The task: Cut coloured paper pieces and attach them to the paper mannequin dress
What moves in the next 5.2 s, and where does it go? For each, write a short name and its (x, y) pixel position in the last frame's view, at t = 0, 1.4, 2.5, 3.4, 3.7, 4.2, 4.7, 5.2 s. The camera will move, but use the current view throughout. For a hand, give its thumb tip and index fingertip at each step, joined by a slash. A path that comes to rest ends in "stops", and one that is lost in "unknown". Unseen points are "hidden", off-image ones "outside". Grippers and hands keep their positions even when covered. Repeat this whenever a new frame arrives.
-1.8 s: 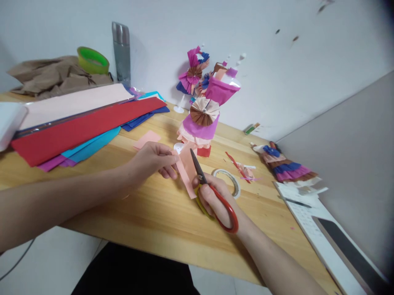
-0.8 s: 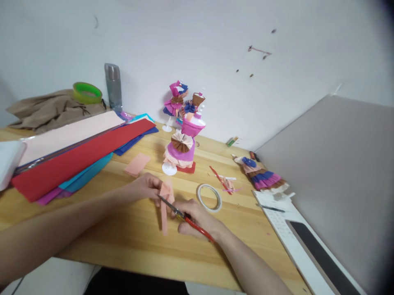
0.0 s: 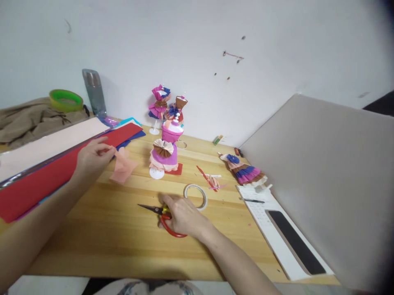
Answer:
scissors with red and yellow handles: (165, 216) (165, 204) (165, 204) (166, 219) (210, 220) (193, 200) (189, 201) (187, 203)
narrow peach paper strip: (119, 157) (174, 167) (178, 179) (184, 175) (183, 178) (184, 174) stops
left hand: (116, 152)/(116, 154) (171, 138)/(175, 158) (183, 171)/(182, 176) (187, 169)/(180, 175) (187, 171)/(180, 175) (188, 168)/(182, 176) (186, 167)/(182, 176) (184, 169)/(183, 178)
right hand: (162, 223)/(161, 207) (190, 165)/(188, 170) (186, 166)/(190, 172) (182, 231)/(165, 207) (206, 236)/(199, 209) (194, 206)/(185, 202) (188, 206)/(181, 202) (175, 203)/(180, 201)

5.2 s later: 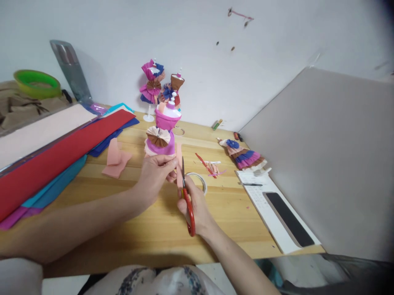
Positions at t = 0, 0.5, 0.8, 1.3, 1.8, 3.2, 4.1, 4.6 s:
scissors with red and yellow handles: (187, 197) (186, 195) (186, 195) (186, 195) (186, 198) (188, 196) (173, 220) (172, 215)
narrow peach paper strip: (179, 166) (179, 167) (180, 168) (179, 168) (179, 169) (181, 173) (182, 171) (185, 177)
left hand: (182, 160)/(180, 170) (183, 159)/(180, 171) (183, 161)/(181, 170) (184, 161)/(182, 173) (184, 162)/(182, 171) (184, 166)/(181, 176) (184, 163)/(180, 174) (187, 169)/(185, 177)
right hand: (172, 197)/(179, 194) (174, 196)/(179, 194) (175, 193)/(178, 194) (176, 190)/(177, 194) (174, 195)/(172, 191) (176, 194)/(174, 190) (178, 222)/(166, 209) (190, 171)/(187, 167)

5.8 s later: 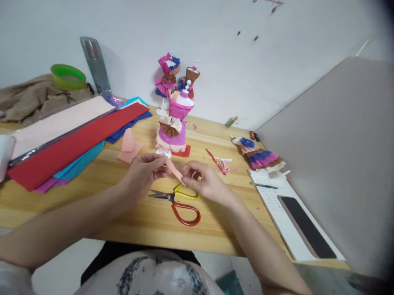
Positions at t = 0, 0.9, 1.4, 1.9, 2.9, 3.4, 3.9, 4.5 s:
scissors with red and yellow handles: (177, 201) (207, 219) (191, 183) (188, 181) (185, 181) stops
narrow peach paper strip: (174, 170) (172, 168) (170, 166) (168, 163) (166, 164) (164, 163) (164, 163) (165, 166)
left hand: (171, 158)/(167, 161) (165, 160)/(162, 163) (169, 161)/(168, 165) (169, 161)/(170, 165) (169, 163)/(168, 165) (169, 163)/(167, 164) (169, 164)/(166, 165) (170, 167)/(168, 167)
right hand: (181, 180)/(180, 179) (203, 226)/(190, 200) (178, 193)/(180, 172) (176, 190)/(176, 168) (175, 188)/(175, 167) (175, 188)/(175, 169) stops

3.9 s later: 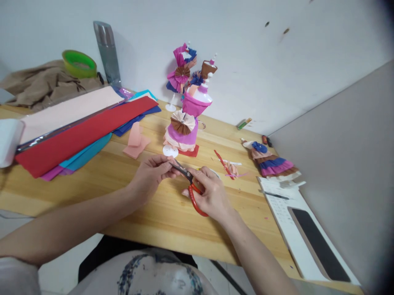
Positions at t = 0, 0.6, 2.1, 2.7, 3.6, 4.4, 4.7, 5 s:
scissors with red and yellow handles: (193, 182) (191, 183) (183, 199) (182, 195) stops
narrow peach paper strip: (173, 162) (173, 165) (161, 154) (173, 164) (175, 172) (179, 166) (176, 168) (176, 170)
left hand: (178, 164)/(175, 164) (179, 167)/(176, 166) (163, 147)/(158, 150) (174, 164)/(175, 169) (174, 160)/(170, 166) (184, 172)/(183, 172) (181, 175)/(180, 178) (179, 173)/(174, 179)
right hand: (180, 188)/(184, 170) (179, 188)/(183, 170) (187, 203)/(175, 188) (168, 170)/(170, 172) (222, 161)/(227, 165) (180, 174)/(186, 177) (180, 176)/(184, 180) (186, 184)/(185, 181)

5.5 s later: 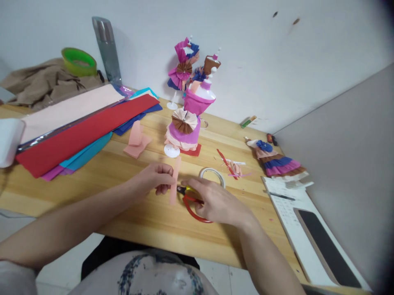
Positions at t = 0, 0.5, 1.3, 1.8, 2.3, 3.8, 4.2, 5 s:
scissors with red and yellow handles: (190, 196) (214, 176) (199, 183) (191, 188) (191, 187) (189, 191) stops
narrow peach paper strip: (175, 180) (175, 170) (176, 166) (166, 155) stops
left hand: (175, 181)/(170, 185) (178, 173)/(172, 178) (184, 182)/(182, 184) (175, 167)/(175, 171) stops
right hand: (199, 200)/(179, 184) (196, 180)/(201, 168) (178, 188)/(187, 175) (186, 194)/(178, 183) (186, 193)/(177, 184) (172, 195)/(175, 187) (172, 194)/(177, 190) (175, 195)/(175, 188)

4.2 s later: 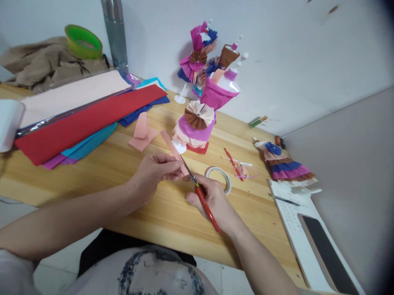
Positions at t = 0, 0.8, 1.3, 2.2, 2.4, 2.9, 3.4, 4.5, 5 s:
scissors with red and yellow handles: (199, 191) (199, 192) (198, 192) (197, 191) (198, 192) (217, 181) (187, 195) (178, 198) (178, 196)
narrow peach paper strip: (175, 152) (176, 152) (178, 157) (179, 157) (180, 157) (176, 154) (158, 134) (148, 122) (141, 118)
left hand: (185, 164)/(185, 169) (185, 164)/(185, 169) (186, 169)/(187, 175) (188, 169)/(187, 174) (188, 170)/(186, 175) (185, 166)/(185, 170) (166, 143)/(161, 146) (158, 132)/(154, 136) (152, 129)/(149, 133)
right hand: (180, 192)/(184, 188) (184, 195)/(181, 185) (181, 193)/(182, 189) (181, 189)/(181, 190) (181, 188)/(182, 192) (200, 177)/(198, 184) (180, 196)/(183, 175) (183, 198)/(177, 191) (173, 163)/(169, 158)

